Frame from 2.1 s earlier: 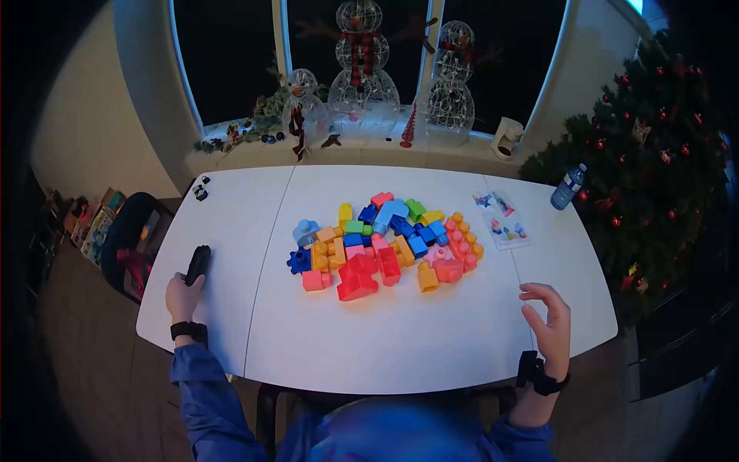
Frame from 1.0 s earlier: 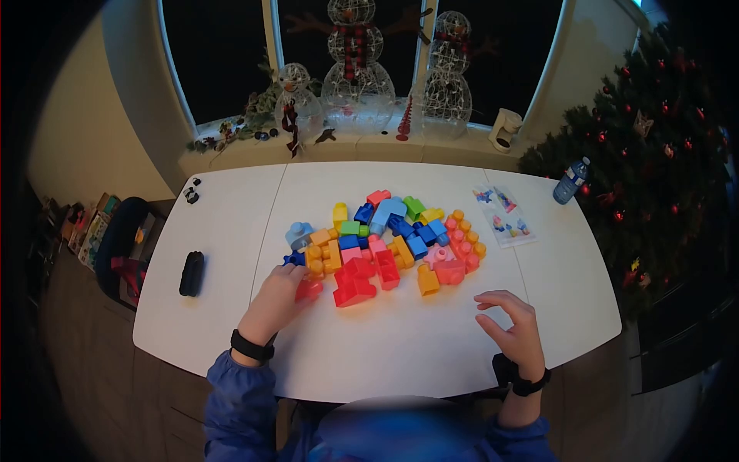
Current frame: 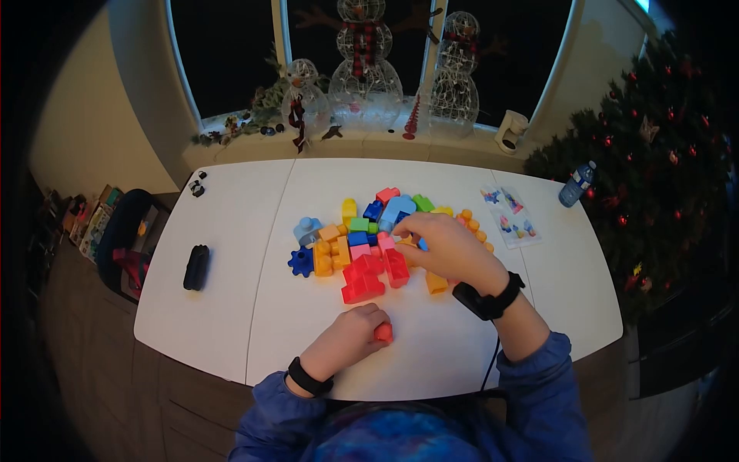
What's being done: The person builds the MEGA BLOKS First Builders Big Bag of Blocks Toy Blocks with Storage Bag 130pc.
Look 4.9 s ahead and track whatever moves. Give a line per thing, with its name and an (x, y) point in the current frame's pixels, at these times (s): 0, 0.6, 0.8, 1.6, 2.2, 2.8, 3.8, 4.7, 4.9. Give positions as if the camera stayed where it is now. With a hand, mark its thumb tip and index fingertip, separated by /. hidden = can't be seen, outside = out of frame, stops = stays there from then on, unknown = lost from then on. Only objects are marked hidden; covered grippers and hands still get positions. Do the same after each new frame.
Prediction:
pink single-stud block: (360, 251) (361, 252) (364, 238) (404, 331) (405, 330) (401, 324) stops
pink single-stud block: (385, 241) (385, 241) (385, 241) (385, 241) (383, 242) (419, 272) (419, 320) stops
pink single-stud block: (388, 195) (388, 195) (388, 195) (388, 195) (388, 195) (388, 195) (388, 195) (434, 216) (458, 293)
left hand: (387, 344)/(385, 325) (389, 342)/(389, 325) (388, 343)/(388, 326) (390, 342)/(388, 324) (399, 340)/(398, 322) (395, 333)/(391, 316) (383, 324)/(373, 295) (377, 330)/(370, 301) (382, 333)/(380, 302)
right hand: (399, 250)/(401, 238) (376, 254)/(376, 244) (381, 248)/(384, 231) (408, 340)/(409, 326) (382, 243)/(389, 225) (424, 284)/(420, 262) (406, 203)/(404, 191) (436, 229)/(434, 208) (461, 306)/(456, 287)

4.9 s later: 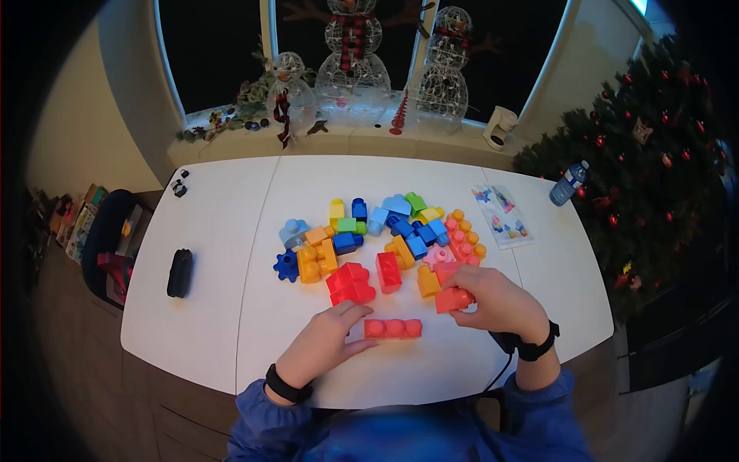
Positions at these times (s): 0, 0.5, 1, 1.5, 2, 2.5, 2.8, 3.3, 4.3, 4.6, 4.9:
pink single-stud block: (453, 300) (429, 330) stops
red sloped block: (353, 293) (353, 293) (353, 293) (353, 293) (353, 293) (359, 295) (377, 306) (380, 334) (366, 347) stops
left hand: (374, 342)/(371, 310) (377, 340)/(378, 319) (381, 339)/(381, 315) (335, 328)/(327, 308) (326, 322)/(321, 301) (358, 306)/(358, 282) (361, 305)/(375, 276) (370, 352)/(368, 321) (377, 359)/(377, 313) (380, 359)/(378, 313) (380, 342)/(373, 297)
right hand: (456, 314)/(450, 294) (423, 342)/(422, 322) (418, 339)/(417, 317) (456, 312)/(459, 291) (452, 313)/(456, 295) (446, 319)/(448, 303) (413, 330)/(412, 298) (389, 344)/(400, 323) (435, 320)/(443, 316) (422, 304)/(427, 283) (391, 290)/(376, 254)

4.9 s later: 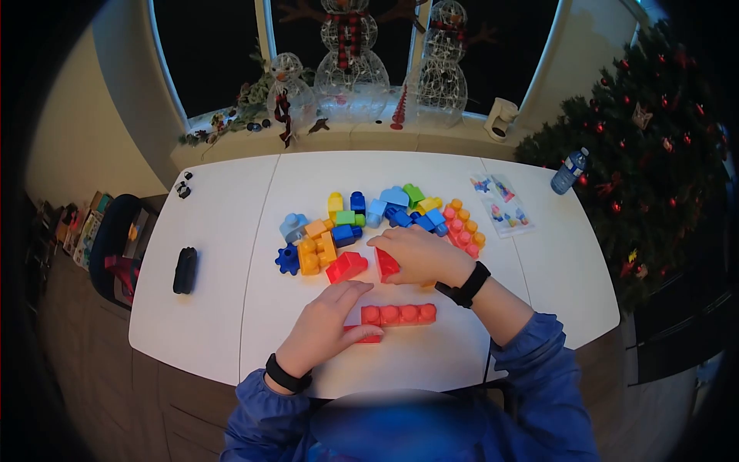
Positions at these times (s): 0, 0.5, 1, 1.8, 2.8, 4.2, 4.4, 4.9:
red sloped block: (346, 267) (346, 267) (346, 267) (346, 267) (364, 269) (434, 329) (432, 327) (427, 322)
red two-stud block: (387, 263) (388, 300) (403, 320) (398, 333) (399, 331) stops
left hand: (377, 331)/(369, 286) (375, 312)/(376, 276) (389, 347)/(387, 301) (380, 347)/(381, 303) (356, 284)/(353, 261) (376, 345)/(375, 300) stops
right hand: (389, 280)/(374, 244) (399, 307)/(391, 263) (416, 337)/(413, 313) (413, 344)/(414, 303) (419, 314)/(421, 282) (428, 343)/(420, 301) (427, 340)/(420, 303) (420, 336)/(413, 300)

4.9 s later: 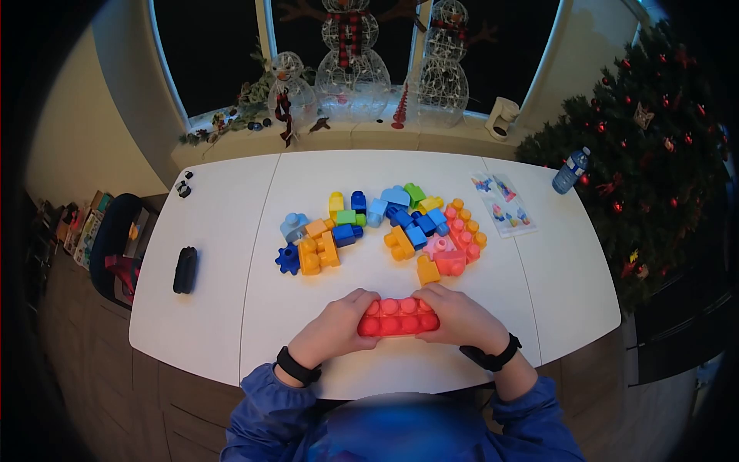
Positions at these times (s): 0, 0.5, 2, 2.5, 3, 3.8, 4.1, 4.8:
left hand: (377, 339)/(380, 301) (379, 336)/(381, 299) (344, 322)/(332, 290) (337, 318)/(329, 297) (341, 323)/(334, 302) (351, 330)/(340, 304) (334, 300)/(322, 276) (342, 291)/(332, 267)
right hand: (421, 336)/(414, 300) (418, 336)/(413, 299) (458, 293)/(462, 265) (457, 278)/(454, 258) (456, 279)/(455, 260) (433, 279)/(427, 256) (431, 274)/(428, 255) (478, 237)/(484, 233)

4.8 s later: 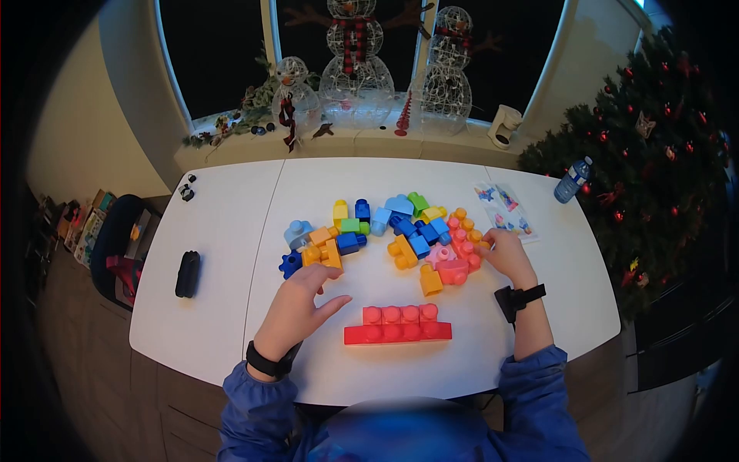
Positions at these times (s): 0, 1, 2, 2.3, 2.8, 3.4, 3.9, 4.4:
long yellow four-stud block: (472, 231) (402, 312) stops
long pink four-stud block: (463, 243) (463, 243) (480, 233) (413, 310) (401, 331) stops
left hand: (346, 300)/(336, 276) (372, 321)/(376, 305) (362, 324)/(356, 296) (368, 328)/(367, 296) (368, 341)/(370, 323) (369, 343)/(369, 328) (375, 343)/(372, 300) (375, 345)/(373, 303)
right hand: (480, 246)/(486, 243) (431, 318)/(424, 304) (492, 251)/(497, 243) (447, 317)/(443, 300) (434, 336)/(433, 324) (432, 340)/(436, 331) (432, 339)/(432, 297) (431, 340)/(432, 301)

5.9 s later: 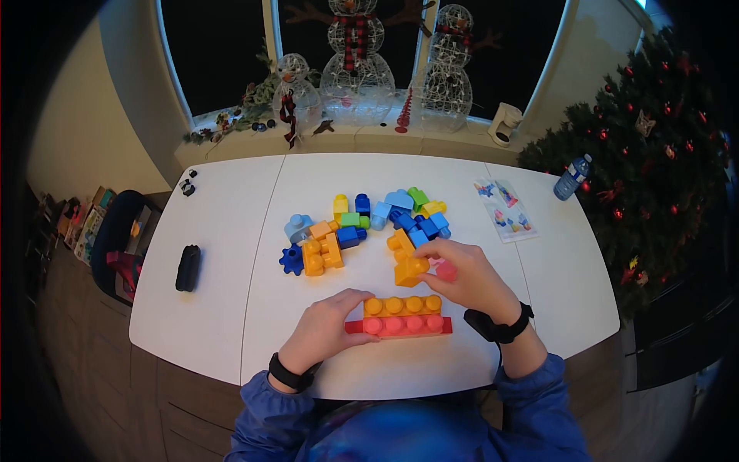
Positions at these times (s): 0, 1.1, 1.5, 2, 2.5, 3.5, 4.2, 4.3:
long yellow four-stud block: (403, 306) (403, 306) (403, 306) (403, 306) (403, 306) (403, 306) (426, 296) (425, 295)
long pink four-stud block: (403, 326) (403, 326) (403, 326) (403, 326) (403, 326) (403, 326) (427, 314) (427, 313)
yellow single-stud block: (410, 271) (374, 306) (374, 306) (374, 306) (374, 306) (374, 306) (367, 290) (367, 290)
yellow two-stud block: (401, 244) (399, 248) (407, 262) (394, 315) (395, 315) (401, 326) (389, 303) (389, 303)
yellow two-stud block: (313, 258) (313, 258) (313, 258) (313, 258) (314, 257) (416, 289) (409, 303) (409, 303)
left hand: (376, 339)/(371, 297) (376, 340)/(364, 299) (376, 340)/(363, 300) (378, 339)/(364, 299) (321, 278)/(309, 238) (395, 346)/(395, 274) (373, 325)/(370, 284) (373, 325)/(373, 285)
right hand: (421, 277)/(418, 256) (413, 260)/(390, 241) (410, 287)/(399, 239) (396, 337)/(393, 293) (396, 338)/(393, 293) (418, 321)/(415, 261) (405, 326)/(411, 284) (404, 327)/(411, 285)

